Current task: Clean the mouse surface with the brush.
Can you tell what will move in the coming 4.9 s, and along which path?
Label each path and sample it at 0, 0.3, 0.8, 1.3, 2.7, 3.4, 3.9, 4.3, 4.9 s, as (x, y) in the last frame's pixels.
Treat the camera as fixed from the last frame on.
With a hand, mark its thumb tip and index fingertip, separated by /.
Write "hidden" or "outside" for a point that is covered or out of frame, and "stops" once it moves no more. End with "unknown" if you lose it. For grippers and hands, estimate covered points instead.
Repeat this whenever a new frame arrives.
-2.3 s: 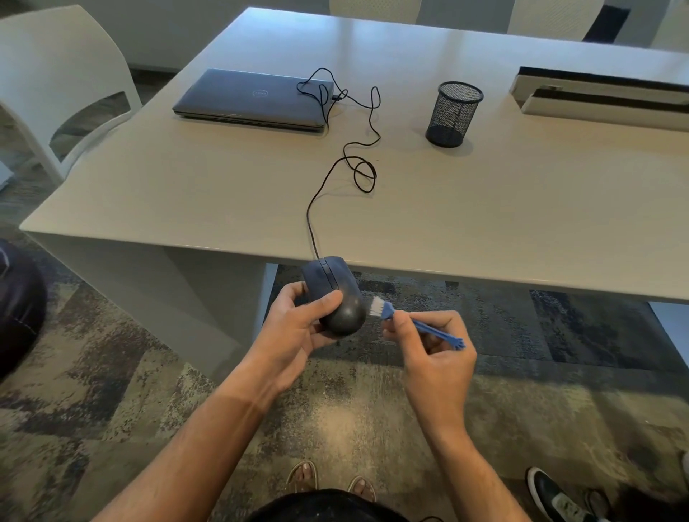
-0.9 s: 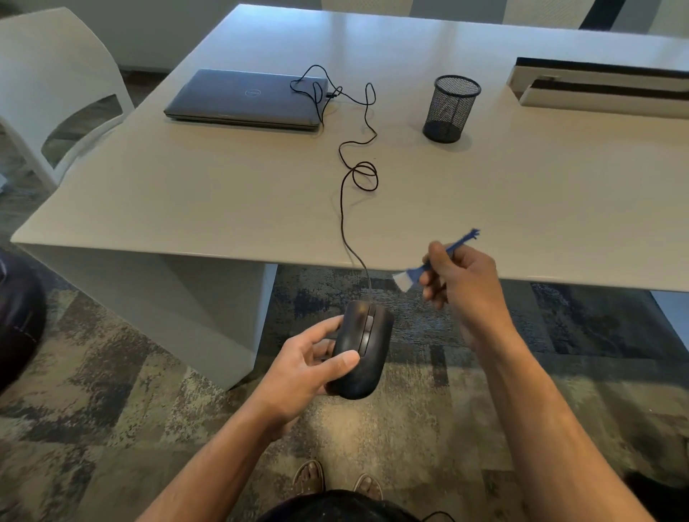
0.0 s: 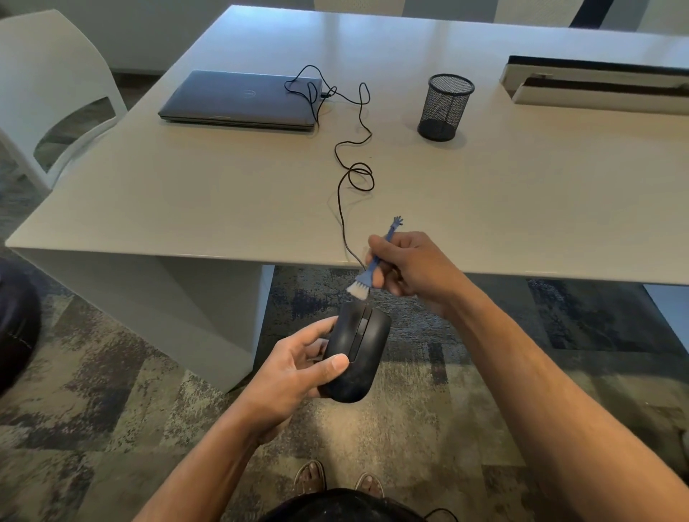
black wired mouse: (355, 352) (349, 350) (352, 347) (333, 334) (331, 311) (336, 297) (336, 294) (342, 294) (350, 306)
small blue brush: (377, 258) (391, 280) (372, 259) (400, 266) (393, 304) (407, 330) (404, 332) (426, 335) (426, 278)
left hand: (348, 358)/(348, 318) (338, 359)/(342, 319) (339, 353)/(347, 317) (322, 338)/(332, 310) (323, 307)/(334, 301) (326, 295)/(337, 294) (328, 289)/(338, 290) (338, 293)/(341, 285) (344, 309)/(341, 294)
right hand: (372, 239)/(369, 268) (380, 261)/(384, 288) (371, 241)/(365, 267) (399, 249)/(387, 271) (393, 285)/(380, 306) (409, 308)/(392, 326) (403, 316)/(386, 329) (430, 316)/(409, 327) (418, 267)/(405, 274)

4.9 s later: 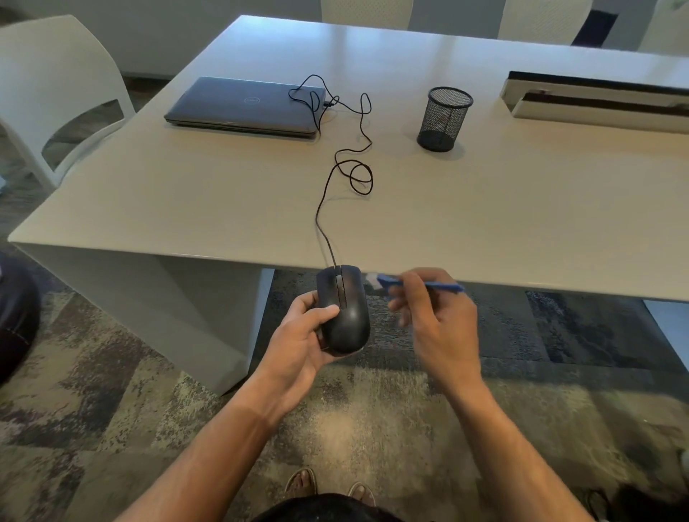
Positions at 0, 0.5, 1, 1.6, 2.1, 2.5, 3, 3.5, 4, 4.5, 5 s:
black wired mouse: (342, 310) (337, 315) (336, 316) (334, 324) (330, 322) (328, 316) (329, 313) (330, 311) (345, 334) (345, 342) (344, 348)
small blue brush: (416, 284) (378, 307) (384, 329) (399, 292) (390, 326) (384, 347) (395, 350) (377, 360) (382, 304) (401, 276) (373, 271)
left hand: (336, 313)/(334, 298) (329, 313)/(332, 301) (330, 315)/(332, 305) (324, 320)/(337, 308) (322, 318)/(336, 315) (319, 313)/(332, 314) (321, 312)/(324, 314) (324, 310)/(330, 308) (339, 331)/(337, 309) (339, 348)/(337, 318) (335, 353)/(342, 324)
right hand: (408, 273)/(396, 279) (371, 304)/(364, 309) (374, 317)/(362, 329) (403, 282)/(385, 293) (394, 311)/(373, 332) (386, 331)/(367, 350) (397, 332)/(374, 354) (383, 341)/(364, 358) (379, 287)/(370, 310) (403, 260)/(391, 281) (369, 251)/(363, 278)

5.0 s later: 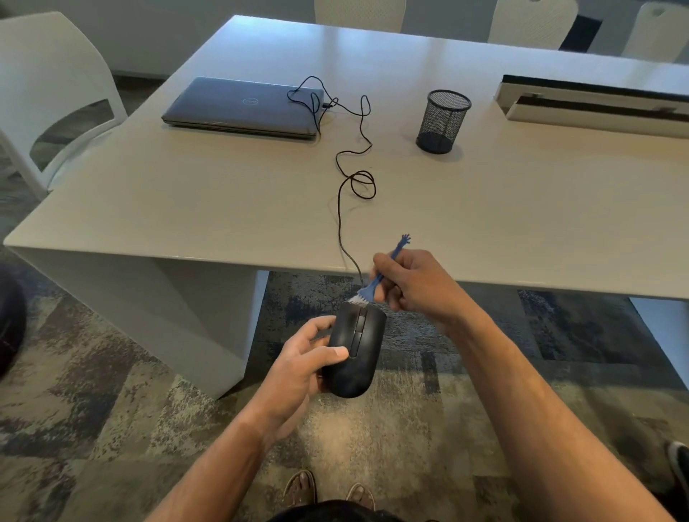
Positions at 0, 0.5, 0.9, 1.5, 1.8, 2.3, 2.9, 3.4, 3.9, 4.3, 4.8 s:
black wired mouse: (354, 350) (334, 334) (335, 323) (336, 313) (344, 322) (350, 337) (357, 343) (358, 359) (356, 351) (354, 356) (361, 355)
small blue brush: (381, 272) (404, 295) (399, 301) (376, 360) (390, 338) (367, 334) (370, 331) (368, 330) (315, 282) (329, 274) (318, 283)
left hand: (346, 355)/(351, 326) (323, 339)/(328, 318) (325, 323)/(331, 308) (327, 313)/(333, 304) (336, 323)/(338, 308) (348, 336)/(343, 318) (361, 328)/(347, 304) (356, 336)/(361, 327) (321, 283)/(322, 281) (329, 275)/(337, 272) (318, 284)/(327, 288)
right hand: (377, 252)/(371, 280) (403, 270)/(397, 294) (400, 290)/(385, 309) (378, 340)/(362, 356) (398, 316)/(378, 337) (374, 311)/(357, 332) (372, 311)/(355, 331) (356, 337)/(351, 333) (360, 357)/(360, 308) (358, 365)/(359, 307) (365, 363)/(368, 311)

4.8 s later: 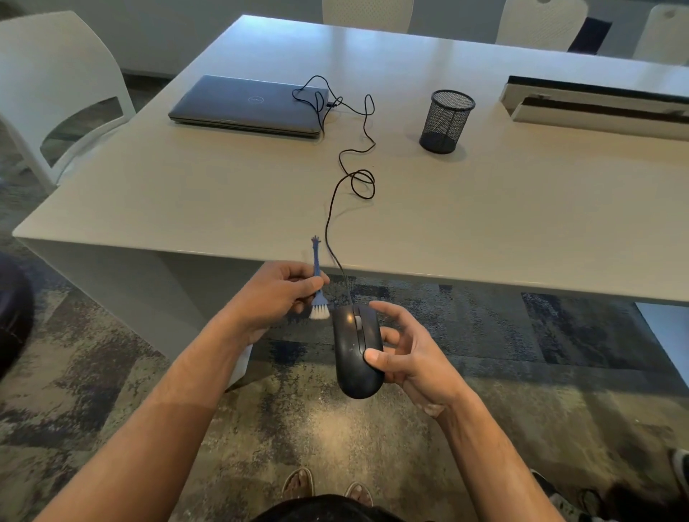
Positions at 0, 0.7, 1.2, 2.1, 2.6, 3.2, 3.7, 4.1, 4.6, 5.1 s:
black wired mouse: (358, 351) (348, 354) (355, 350) (364, 326) (372, 315) (357, 326) (360, 323) (357, 328) (352, 329) (353, 333)
small blue brush: (318, 279) (323, 269) (308, 272) (303, 308) (322, 348) (317, 277) (312, 282) (321, 279) (327, 279) (346, 294)
left hand: (317, 280)/(327, 284) (325, 269)/(333, 274) (311, 273)/(317, 282) (312, 308)/(322, 307) (332, 351)/(340, 347) (328, 282)/(331, 278) (321, 282)/(324, 286) (327, 278)/(327, 283) (336, 279)/(337, 285) (348, 291)/(350, 295)
right hand: (362, 359)/(367, 308) (353, 360)/(359, 305) (360, 357)/(368, 303) (370, 331)/(379, 291) (379, 319)/(389, 284) (365, 324)/(365, 293) (368, 321)/(370, 294) (366, 325)/(365, 297) (355, 363)/(367, 295) (354, 369)/(364, 298)

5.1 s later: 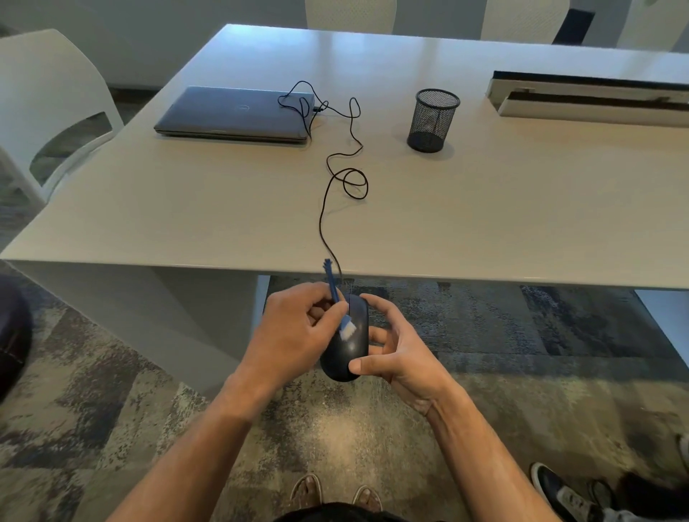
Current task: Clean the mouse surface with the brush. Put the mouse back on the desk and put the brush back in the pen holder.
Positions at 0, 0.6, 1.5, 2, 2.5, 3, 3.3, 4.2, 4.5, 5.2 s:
black wired mouse: (347, 338) (344, 342) (350, 328) (345, 323) (351, 265) (365, 190) (374, 168) (377, 157) stops
small blue brush: (337, 300) (321, 271) (330, 312) (309, 299) (252, 256) (284, 211) (315, 170) (344, 130) (376, 95) (434, 101)
left hand: (339, 297)/(341, 301) (332, 274)/(333, 282) (337, 314)/(341, 318) (315, 296)/(316, 295) (260, 252)/(263, 255) (295, 207)/(298, 210) (323, 169)/(324, 174) (350, 132)/(353, 130) (381, 96)/(383, 97) (434, 82)/(429, 87)
right hand: (349, 375)/(357, 302) (350, 381)/(355, 305) (352, 366)/(360, 294) (348, 361)/(355, 289) (352, 292)/(363, 233) (368, 201)/(377, 163) (377, 176)/(383, 145) (385, 155)/(391, 146) (406, 146)/(404, 139) (401, 153)/(400, 153)

